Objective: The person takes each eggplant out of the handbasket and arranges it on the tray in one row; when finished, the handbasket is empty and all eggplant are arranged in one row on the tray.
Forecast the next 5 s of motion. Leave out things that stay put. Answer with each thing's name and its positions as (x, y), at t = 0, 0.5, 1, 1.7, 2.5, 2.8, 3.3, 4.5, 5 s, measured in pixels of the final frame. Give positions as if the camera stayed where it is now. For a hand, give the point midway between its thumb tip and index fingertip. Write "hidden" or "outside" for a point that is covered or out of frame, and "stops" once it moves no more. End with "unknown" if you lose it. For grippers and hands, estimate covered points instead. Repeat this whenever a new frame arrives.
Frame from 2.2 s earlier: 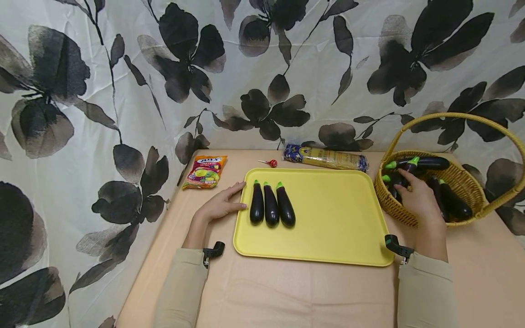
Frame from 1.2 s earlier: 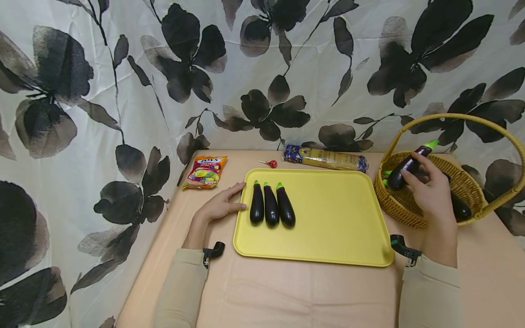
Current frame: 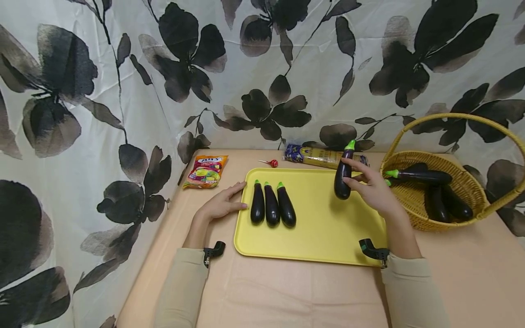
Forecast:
dark eggplant with green stem: (345, 172) (324, 181) (309, 194) (304, 201) (302, 202) (307, 200) (303, 204) stops
right hand: (342, 168) (320, 178) (305, 190) (298, 198) (295, 200) (299, 197) (297, 201) stops

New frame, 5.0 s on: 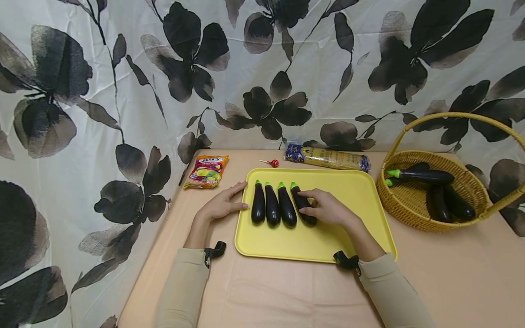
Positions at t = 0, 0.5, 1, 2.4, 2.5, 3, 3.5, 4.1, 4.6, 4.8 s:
right hand: (298, 203) (296, 203) (308, 190) (414, 171) (413, 172) (414, 173) (416, 174) (422, 181) (427, 183) (428, 183)

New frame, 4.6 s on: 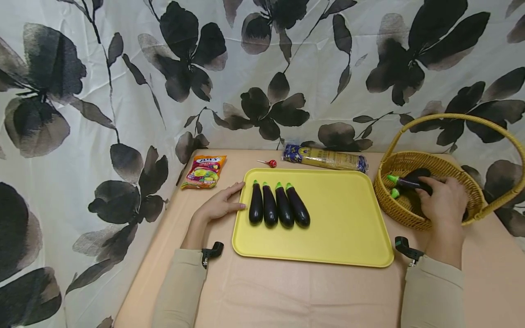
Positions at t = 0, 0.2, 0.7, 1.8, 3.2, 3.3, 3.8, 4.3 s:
dark eggplant with green stem: (418, 185) (418, 184) (417, 181) (404, 171) (347, 170) (342, 174) (325, 192) (319, 198)
right hand: (423, 183) (424, 183) (419, 179) (406, 164) (342, 170) (336, 174) (318, 192) (312, 201)

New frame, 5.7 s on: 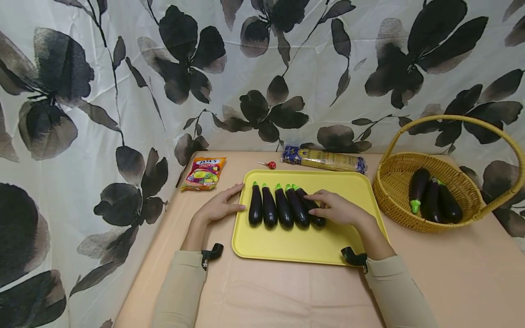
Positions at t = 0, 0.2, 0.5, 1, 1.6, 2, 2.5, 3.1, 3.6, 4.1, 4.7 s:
purple eggplant with grey stem: (431, 200) (431, 200) (431, 200) (431, 200) (430, 198) (428, 197) (428, 198) (426, 198) (423, 197) (420, 196) (418, 194)
right hand: (306, 205) (306, 204) (313, 196) (341, 177) (383, 172) (411, 177) (422, 186) (424, 189) (425, 193) (418, 192) (415, 194)

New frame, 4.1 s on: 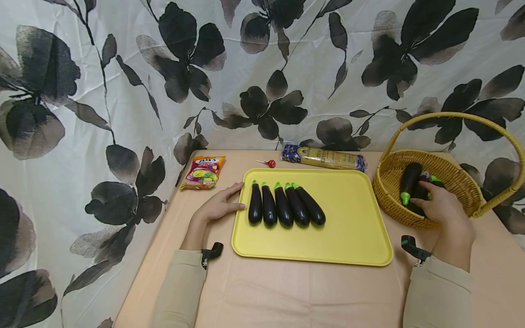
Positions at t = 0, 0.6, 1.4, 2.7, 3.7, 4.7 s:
purple eggplant with grey stem: (420, 193) (418, 191) (424, 178) (388, 171) (357, 177) (333, 194)
right hand: (418, 190) (415, 191) (420, 174) (388, 171) (352, 179) (326, 197)

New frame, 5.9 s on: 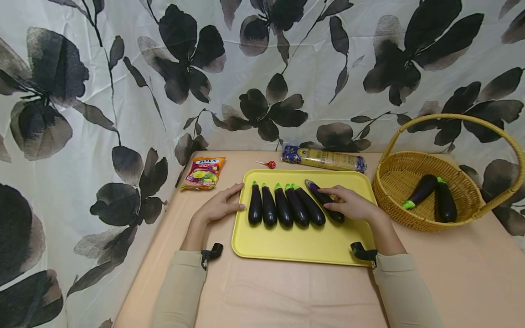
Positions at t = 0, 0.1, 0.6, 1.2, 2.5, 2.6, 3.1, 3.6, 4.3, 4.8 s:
right hand: (321, 198) (322, 198) (321, 200) (323, 196) (396, 167) (400, 168) (411, 177) (412, 185) (411, 189) (409, 192)

